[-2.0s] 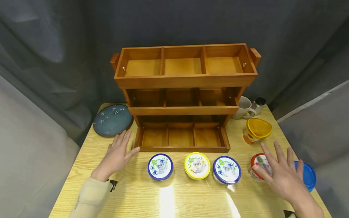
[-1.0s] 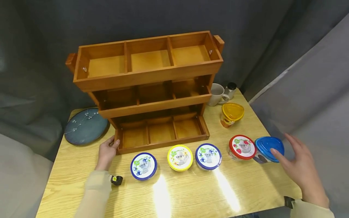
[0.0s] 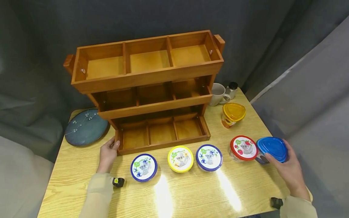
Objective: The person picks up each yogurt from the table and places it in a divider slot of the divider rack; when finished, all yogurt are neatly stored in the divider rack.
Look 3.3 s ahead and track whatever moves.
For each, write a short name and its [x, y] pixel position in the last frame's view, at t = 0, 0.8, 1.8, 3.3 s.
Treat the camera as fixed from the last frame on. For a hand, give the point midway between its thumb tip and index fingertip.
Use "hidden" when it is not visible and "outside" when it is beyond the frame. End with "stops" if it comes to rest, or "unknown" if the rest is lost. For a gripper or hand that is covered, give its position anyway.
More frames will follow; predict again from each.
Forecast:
cup with blue triangular lid: [270, 151] [271, 149] [283, 124] [102, 41]
right hand: [278, 146] [279, 145] [295, 117] [111, 29]

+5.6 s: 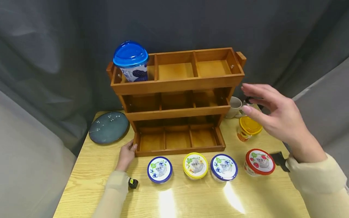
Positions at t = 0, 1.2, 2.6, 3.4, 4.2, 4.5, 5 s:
red-lidded strawberry yogurt cup: [259, 163] [259, 163] [259, 163] [264, 163] [272, 140] [268, 114] [220, 60]
right hand: [245, 99] [275, 160] [264, 161] [269, 162] [277, 140] [274, 118] [230, 62]

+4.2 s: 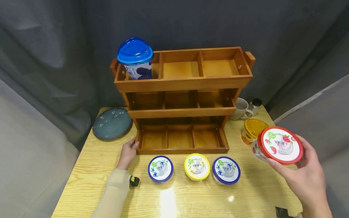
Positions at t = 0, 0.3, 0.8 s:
red-lidded strawberry yogurt cup: [278, 146] [276, 119] [228, 60]
right hand: [283, 146] [282, 122] [236, 62]

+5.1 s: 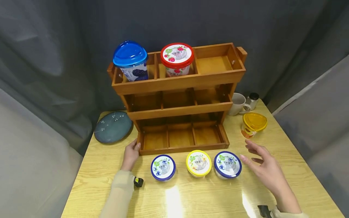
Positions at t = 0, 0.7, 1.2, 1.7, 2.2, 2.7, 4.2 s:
blueberry yogurt cup with round blue-rimmed lid: [227, 165] [227, 165] [228, 165] [227, 165] [228, 165] [227, 165] [270, 84]
right hand: [246, 146] [238, 160] [234, 161] [232, 162] [233, 162] [233, 162] [277, 86]

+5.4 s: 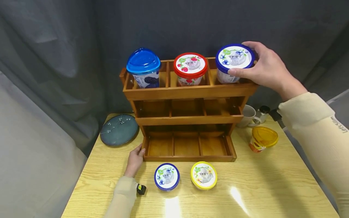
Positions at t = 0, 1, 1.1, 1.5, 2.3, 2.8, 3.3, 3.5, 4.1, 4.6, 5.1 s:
right hand: [243, 58] [244, 61] [244, 60] [258, 55] [275, 122] [239, 166] [217, 174] [214, 173] [210, 172] [208, 173] [212, 172]

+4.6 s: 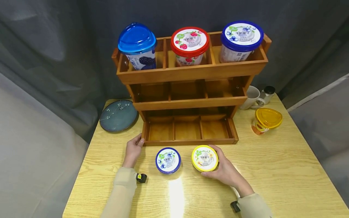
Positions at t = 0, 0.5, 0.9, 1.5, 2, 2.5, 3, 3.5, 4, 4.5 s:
yogurt cup with round yellow-rimmed lid: [205, 159] [208, 158] [213, 148] [181, 128] [162, 123] [157, 125] [159, 128] stops
right hand: [210, 158] [213, 156] [217, 146] [187, 127] [168, 122] [163, 124] [165, 126] [165, 126] [170, 124] [184, 134]

